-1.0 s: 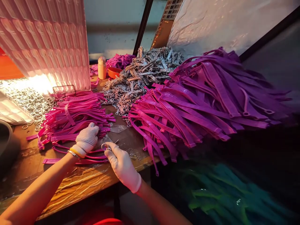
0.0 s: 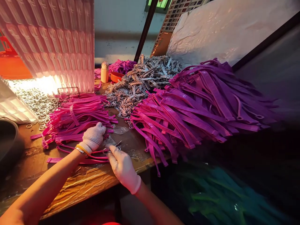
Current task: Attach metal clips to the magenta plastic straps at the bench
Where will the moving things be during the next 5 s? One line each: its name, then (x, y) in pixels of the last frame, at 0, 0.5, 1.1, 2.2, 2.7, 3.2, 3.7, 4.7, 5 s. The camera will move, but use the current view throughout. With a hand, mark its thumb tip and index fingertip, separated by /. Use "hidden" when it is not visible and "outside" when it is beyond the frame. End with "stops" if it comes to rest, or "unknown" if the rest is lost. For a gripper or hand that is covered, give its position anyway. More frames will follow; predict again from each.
bunch of metal rings: hidden (84, 177) hidden (68, 175) (80, 176) (81, 180) (74, 186) (65, 185) (48, 184)
magenta plastic strap: (77, 151) (81, 144) (86, 143) hidden hidden hidden hidden hidden hidden
magenta plastic strap: hidden hidden hidden (80, 141) (80, 141) (80, 141) (80, 141) (80, 141) (93, 142)
metal clip: (112, 148) (104, 153) (94, 159) hidden hidden hidden hidden hidden hidden
metal clip: hidden hidden hidden hidden (118, 117) (90, 157) (89, 162) (72, 168) (72, 162)
left hand: (103, 133)/(104, 133) (94, 156)/(90, 165) (93, 163)/(95, 168) (73, 154)/(82, 150) (87, 155)/(89, 152) (87, 157)/(88, 166) (80, 165)/(85, 160) (70, 159)/(71, 168) (50, 158)/(55, 162)
right hand: (108, 154)/(104, 147) (99, 158)/(97, 156) (96, 161)/(93, 155) (118, 122)/(118, 121) (117, 117)/(118, 116) (88, 161)/(85, 156) (83, 166)/(88, 161) (72, 165)/(78, 167) (66, 148)/(70, 147)

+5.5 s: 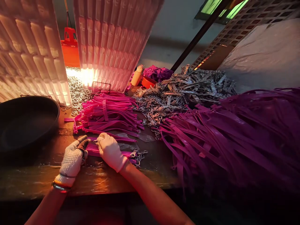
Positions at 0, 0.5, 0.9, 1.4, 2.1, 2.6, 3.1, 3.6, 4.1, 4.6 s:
bunch of metal rings: (84, 159) (81, 166) (82, 167) (100, 179) hidden hidden hidden (104, 166) (101, 175) (100, 177)
magenta plastic strap: (115, 139) (115, 141) (113, 151) (131, 146) (140, 165) (139, 168) (107, 158) hidden hidden hidden
metal clip: (97, 142) (95, 142) (94, 157) (114, 157) (116, 159) (117, 166) (135, 157) hidden hidden hidden
metal clip: hidden hidden hidden hidden hidden hidden hidden (148, 118) (121, 150) (119, 151)
left hand: (89, 141)/(88, 137) (86, 144)/(86, 151) (89, 149)/(89, 148) (112, 153)/(108, 167) (120, 166)/(115, 171) (117, 166)/(117, 171) (93, 154)/(96, 141) (115, 148)/(116, 148) (115, 155)/(114, 147) (113, 155)/(111, 164)
right hand: (97, 143)/(98, 142) (95, 143)/(98, 143) (94, 160)/(93, 161) (117, 159)/(113, 157) (121, 158)/(118, 156) (118, 169)/(121, 166) (129, 155)/(138, 153) (153, 120)/(151, 119) (122, 151)/(117, 142) (116, 156)/(113, 148)

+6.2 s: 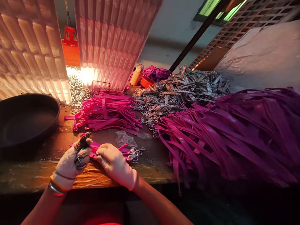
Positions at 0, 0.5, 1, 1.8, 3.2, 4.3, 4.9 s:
bunch of metal rings: (80, 161) (93, 179) hidden hidden (98, 154) (98, 168) (102, 168)
magenta plastic strap: (105, 150) (116, 146) (118, 142) (109, 139) hidden hidden hidden
metal clip: (95, 156) (103, 156) (112, 157) (114, 157) hidden hidden hidden
metal clip: hidden hidden hidden hidden (140, 115) (110, 150) (115, 153)
left hand: (86, 140)/(90, 142) (109, 154)/(102, 166) (113, 158)/(110, 167) (115, 159)/(113, 165) (106, 141)/(106, 136) (109, 148)/(107, 154) (115, 150)/(110, 159)
right hand: (97, 156)/(96, 155) (113, 157)/(111, 154) (113, 159)/(111, 147) (115, 160)/(116, 157) (140, 117)/(138, 116) (118, 151)/(111, 142) (117, 152)/(120, 158)

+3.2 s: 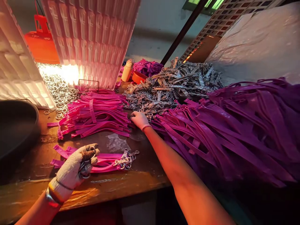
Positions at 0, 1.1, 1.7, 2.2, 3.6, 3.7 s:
bunch of metal rings: (85, 169) (84, 188) (89, 187) (86, 173) (77, 206) hidden
magenta plastic strap: hidden hidden hidden (106, 131) (103, 198) (102, 198)
metal clip: (131, 116) (97, 164) (104, 166) (106, 135) hidden hidden
left hand: (94, 153)/(95, 145) (97, 161)/(94, 167) (104, 164)/(99, 173) (96, 149)/(98, 153) (102, 174)/(96, 187) (103, 178)/(98, 186)
right hand: (131, 117)/(130, 117) (106, 164)/(98, 155) (106, 165)/(110, 171) (107, 137)/(109, 138) (95, 182)/(101, 174) (99, 177)/(102, 175)

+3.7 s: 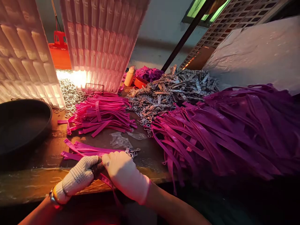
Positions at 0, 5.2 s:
bundle of magenta straps: (101, 114) (93, 123)
left hand: (109, 164)/(104, 172) (103, 140)/(101, 144)
right hand: (105, 166)/(108, 164) (91, 102)/(90, 119)

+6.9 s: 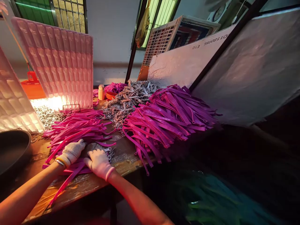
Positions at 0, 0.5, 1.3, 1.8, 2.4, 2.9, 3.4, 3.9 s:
bunch of metal rings: hidden (70, 160) (91, 160) (81, 165) (77, 174) (77, 171) (76, 169) hidden
metal clip: hidden hidden (116, 126) (107, 139) (98, 153) (87, 156) (89, 152) (95, 147)
left hand: (85, 143)/(84, 146) (76, 153)/(80, 148) (98, 152)/(99, 145) (86, 146)/(89, 151) (81, 155)/(84, 156) (85, 154)/(87, 161) (85, 149)/(85, 154) (84, 138)/(86, 137)
right hand: (84, 158)/(87, 158) (94, 157)/(96, 155) (117, 126)/(116, 126) (107, 140)/(106, 139) (102, 154)/(101, 154) (88, 154)/(87, 158) (88, 154)/(90, 160) (97, 150)/(93, 147)

